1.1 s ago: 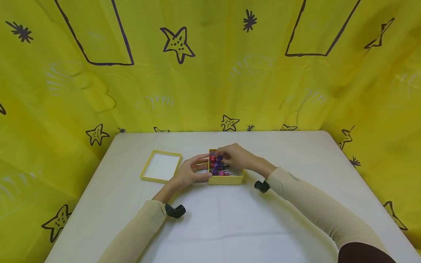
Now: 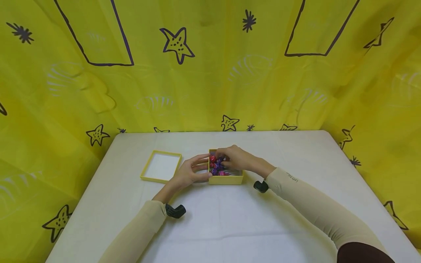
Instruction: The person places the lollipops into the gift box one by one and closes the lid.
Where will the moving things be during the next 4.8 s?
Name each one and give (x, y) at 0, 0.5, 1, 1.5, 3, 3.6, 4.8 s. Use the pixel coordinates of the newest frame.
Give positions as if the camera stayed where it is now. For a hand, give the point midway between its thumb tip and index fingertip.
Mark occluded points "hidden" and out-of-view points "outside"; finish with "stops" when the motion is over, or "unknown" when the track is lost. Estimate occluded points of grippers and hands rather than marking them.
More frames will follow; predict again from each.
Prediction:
yellow gift box lid: (161, 167) (161, 167) (161, 167) (161, 167) (162, 167) (162, 168) (170, 152)
left hand: (213, 165) (214, 165) (211, 163) (205, 160) (149, 160) (151, 165) (158, 148)
right hand: (220, 162) (223, 160) (224, 157) (221, 156) (178, 161) (179, 163) (190, 147)

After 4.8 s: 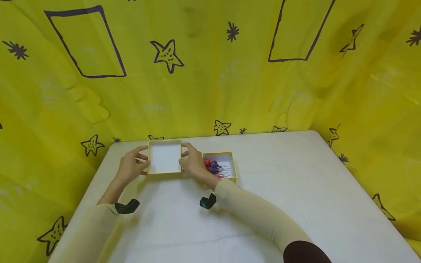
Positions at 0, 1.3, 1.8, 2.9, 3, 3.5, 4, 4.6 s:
yellow gift box lid: (164, 158) (174, 141) (181, 144) (193, 151) (196, 151) (213, 155) (219, 159) (217, 163)
left hand: (152, 155) (159, 146) (167, 150) (179, 156) (182, 157) (199, 161) (206, 164) (205, 169)
right hand: (183, 152) (192, 137) (201, 146) (214, 153) (216, 154) (232, 158) (239, 163) (236, 167)

